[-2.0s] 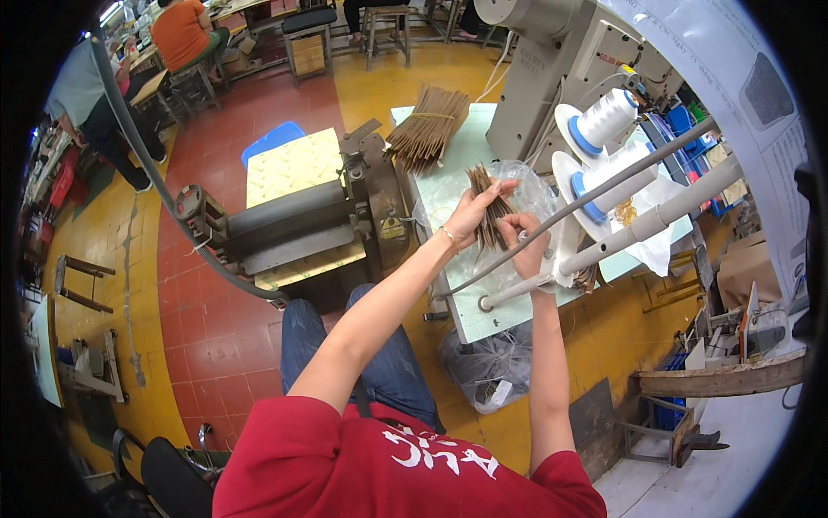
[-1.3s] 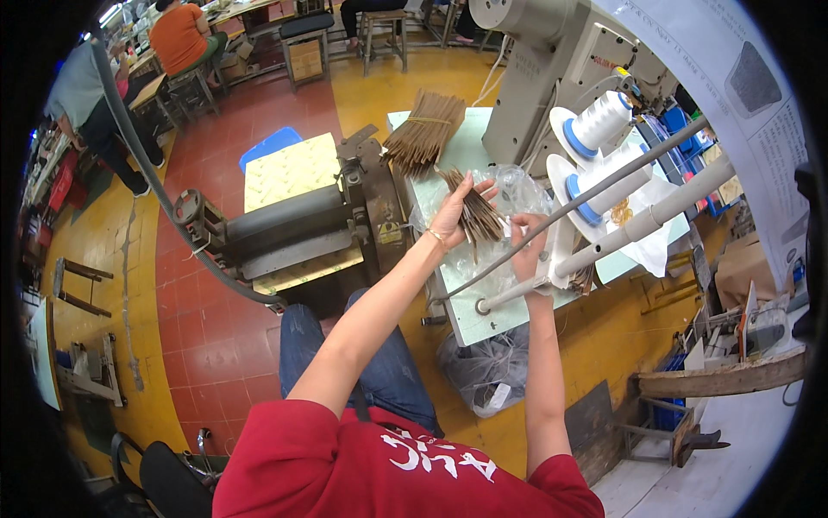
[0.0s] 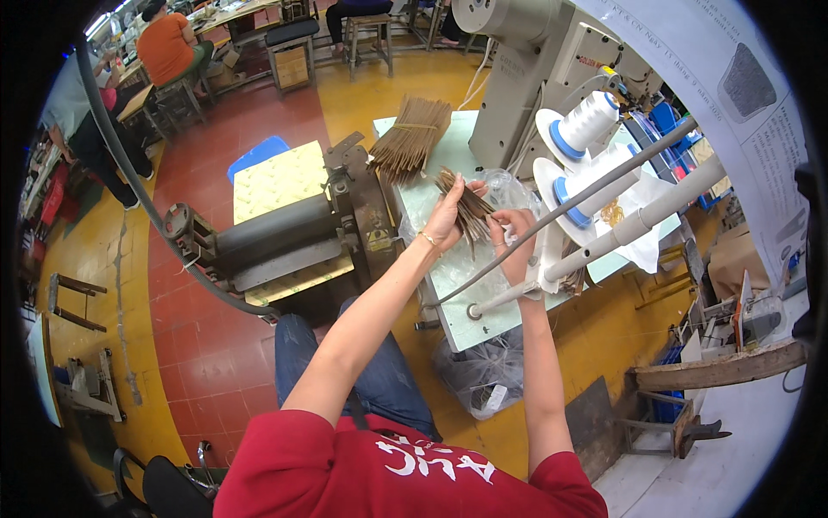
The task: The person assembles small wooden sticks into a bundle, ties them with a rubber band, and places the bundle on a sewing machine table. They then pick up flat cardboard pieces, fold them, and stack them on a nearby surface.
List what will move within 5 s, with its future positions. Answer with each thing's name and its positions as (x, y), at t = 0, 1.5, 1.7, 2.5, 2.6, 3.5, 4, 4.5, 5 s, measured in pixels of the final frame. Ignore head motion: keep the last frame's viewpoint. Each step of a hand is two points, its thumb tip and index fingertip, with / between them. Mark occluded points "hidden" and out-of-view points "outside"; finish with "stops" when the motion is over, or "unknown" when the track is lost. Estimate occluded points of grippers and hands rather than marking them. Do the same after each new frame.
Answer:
small bundle of narrow brown strips: (467, 206) (470, 198) (460, 191) (383, 266) (372, 329) (344, 459) stops
small white paper label: (508, 234) hidden (495, 234) (469, 224) (469, 224) hidden hidden hidden hidden
left hand: (453, 172)/(477, 183) (441, 167)/(459, 178) (430, 163)/(448, 170) (380, 234)/(393, 235) (371, 294)/(393, 294) (336, 454)/(378, 444) (347, 453)/(371, 451) (341, 450)/(367, 443) (343, 449)/(373, 438)
right hand: (497, 224)/(503, 217) (488, 231)/(494, 228) (499, 228)/(509, 224) (537, 266)/(541, 249) (544, 277)/(552, 255) (337, 431)/(318, 433) (332, 438)/(317, 425) (348, 441)/(321, 411) (361, 451)/(332, 430)

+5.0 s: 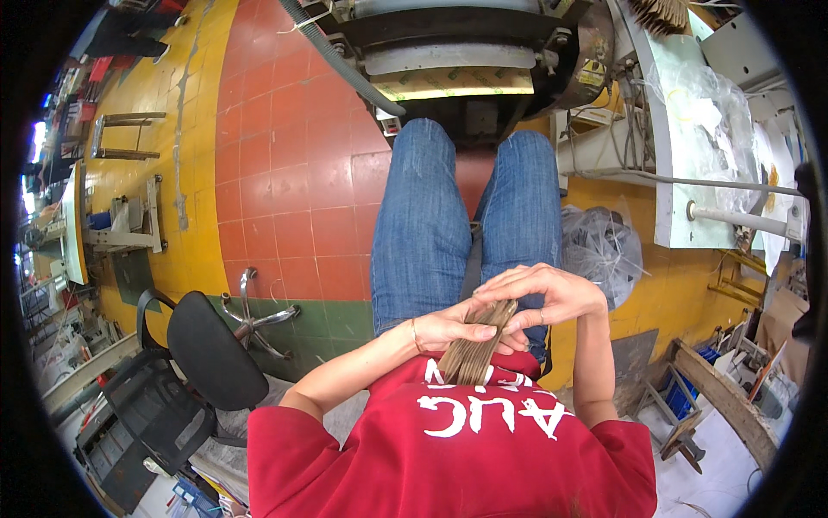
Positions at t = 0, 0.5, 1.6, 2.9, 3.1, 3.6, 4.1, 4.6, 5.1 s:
small bundle of narrow brown strips: (476, 342) (471, 338) (487, 318) (479, 175) (477, 179) (507, 176) (487, 178) (518, 206) (420, 108)
yellow rubber band: hidden hidden hidden hidden hidden hidden (569, 150) (562, 189) (473, 96)
left hand: (492, 330)/(522, 319) (472, 295)/(518, 304) (485, 341)/(497, 334) (500, 163)/(504, 168) (504, 171)/(505, 176) (537, 174)/(532, 171) (520, 172)/(516, 166) (527, 239)/(540, 220) (439, 121)/(510, 90)
right hand: (516, 338)/(483, 299) (499, 328)/(477, 294) (504, 324)/(492, 281) (550, 126)/(532, 118) (572, 150)/(551, 123) (567, 151)/(547, 118) (562, 158)/(574, 114) (519, 221)/(532, 121) (559, 84)/(556, 84)

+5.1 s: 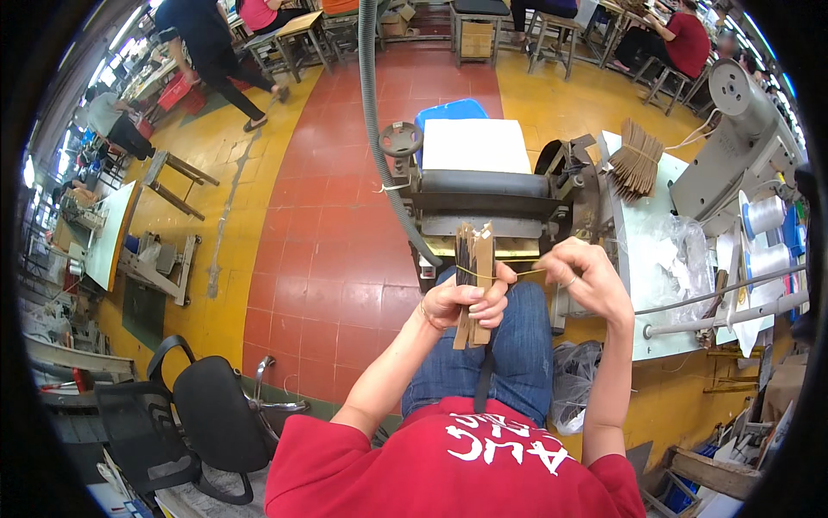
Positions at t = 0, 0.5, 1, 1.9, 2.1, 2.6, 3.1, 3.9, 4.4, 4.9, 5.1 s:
small bundle of narrow brown strips: (474, 285) (490, 296) (505, 312) (490, 319) (487, 323) (495, 329) (475, 321) (513, 370) (483, 295) (540, 334) (543, 351)
single narrow brown strip: hidden hidden hidden (544, 308) (555, 348) hidden hidden hidden hidden hidden hidden
yellow rubber band: (498, 275) (503, 286) (525, 286) (562, 285) (570, 302) (573, 313) (575, 322) (548, 330) (528, 335) (571, 335) (587, 345)
left hand: (483, 294)/(518, 278) (512, 302)/(527, 291) (526, 334)/(523, 319) (518, 313)/(530, 309) (510, 316)/(533, 317) (521, 328)/(533, 332) (505, 334)/(515, 326) (522, 385)/(545, 366) (526, 313)/(530, 285) (570, 359)/(573, 344) (559, 369)/(565, 355)
right hand: (546, 269)/(546, 266) (528, 293)/(533, 295) (543, 269)/(539, 283) (558, 300)/(550, 301) (569, 318)/(562, 325) (560, 304)/(551, 303) (572, 335)/(570, 300) (541, 328)/(533, 317) (535, 381)/(536, 377) (593, 344)/(592, 291) (578, 374)/(581, 294)

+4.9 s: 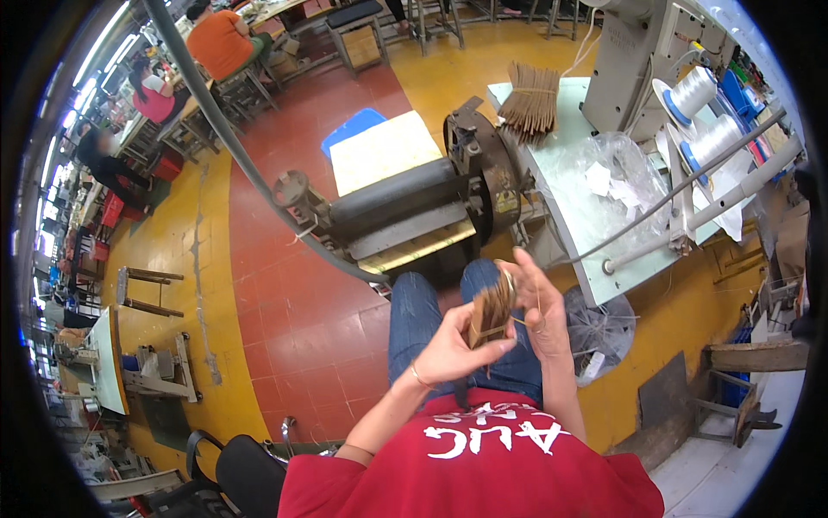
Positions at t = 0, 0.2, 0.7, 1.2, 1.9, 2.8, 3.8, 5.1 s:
small bundle of narrow brown strips: (490, 315) (504, 328) (519, 306) (541, 321) (512, 308) (678, 238) stops
large banded bundle of long brown pieces: (530, 100) (530, 100) (530, 100) (530, 100) (530, 100) (530, 100) (538, 101) (445, 338)
yellow rubber band: (508, 311) (521, 319) (502, 311) (549, 316) (528, 314) hidden hidden hidden
left hand: (511, 338)/(512, 321) (508, 349)/(514, 331) (514, 332)/(496, 263) (503, 341)/(504, 294) (518, 328)/(529, 336) (702, 447)/(751, 434) (299, 353)/(327, 284) (436, 379)/(443, 332)
right hand: (530, 314)/(521, 256) (517, 353)/(500, 268) (537, 321)/(582, 236) (558, 310)/(578, 245) (533, 331)/(522, 301) (699, 238)/(705, 241) (518, 102)/(560, 85) (461, 364)/(464, 355)

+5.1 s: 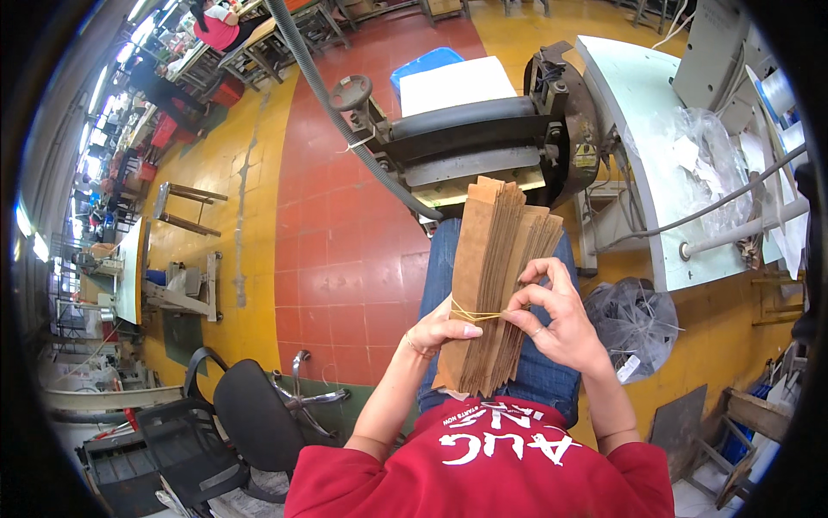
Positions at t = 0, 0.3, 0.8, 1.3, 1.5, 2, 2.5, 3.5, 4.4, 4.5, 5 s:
large banded bundle of long brown pieces: (494, 287) (504, 290) (508, 294) (507, 300) (510, 326) (521, 353) (507, 376) (481, 294) (676, 109) (675, 137) (680, 143)
loose stack of flat brown pieces: hidden hidden hidden hidden hidden hidden hidden (516, 298) (536, 319) (535, 318) (544, 317)
yellow rubber band: (481, 315) (502, 313) (496, 309) (507, 330) (551, 317) (607, 254) hidden hidden hidden hidden hidden
left hand: (475, 332)/(494, 281) (496, 334)/(510, 282) (495, 328)/(502, 287) (484, 345)/(504, 295) (470, 376)/(506, 321) (451, 398)/(508, 357) (467, 412)/(519, 367) (471, 337)/(494, 303) (687, 125)/(641, 97) (667, 161)/(620, 116) (480, 288)/(482, 290)
right hand: (509, 320)/(516, 309) (534, 322)/(547, 307) (525, 315)/(524, 304) (533, 351)/(553, 353) (620, 322)/(627, 321) (661, 185)/(651, 219) (669, 224)/(675, 251) (501, 322)/(512, 290) (552, 316)/(523, 311) (553, 316)/(525, 310) (561, 311)/(531, 316)

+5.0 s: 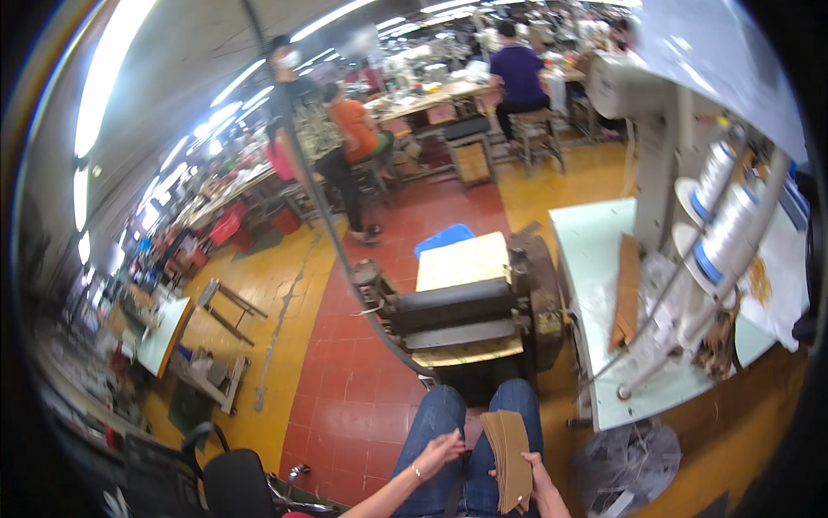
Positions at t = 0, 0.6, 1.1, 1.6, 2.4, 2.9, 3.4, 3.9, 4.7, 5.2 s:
loose stack of flat brown pieces: (508, 458) (448, 431) (434, 423) (428, 419) (416, 416) (425, 418) (432, 399) (425, 413) (430, 414) (422, 412)
flat brown cardboard piece: hidden hidden hidden hidden (438, 364) (462, 336) (448, 258) stops
flat brown cardboard piece: hidden hidden hidden hidden hidden hidden hidden (457, 344) (458, 257) (458, 257)
left hand: (454, 432)/(460, 435) (428, 416)/(473, 404) (415, 419)/(459, 394) (411, 402)/(442, 386) (401, 408)/(426, 392) (407, 411)/(438, 397) (424, 398)/(441, 392) (416, 407)/(439, 394) (426, 413)/(438, 407) (412, 405)/(427, 395)
right hand: (523, 453)/(498, 458) (449, 432)/(461, 405) (437, 445)/(459, 417) (446, 440)/(460, 422) (475, 383)/(480, 377) (491, 355)/(508, 351) (449, 407)/(460, 405) (489, 372)/(495, 371) (436, 428)/(454, 419) (446, 405)/(455, 400)

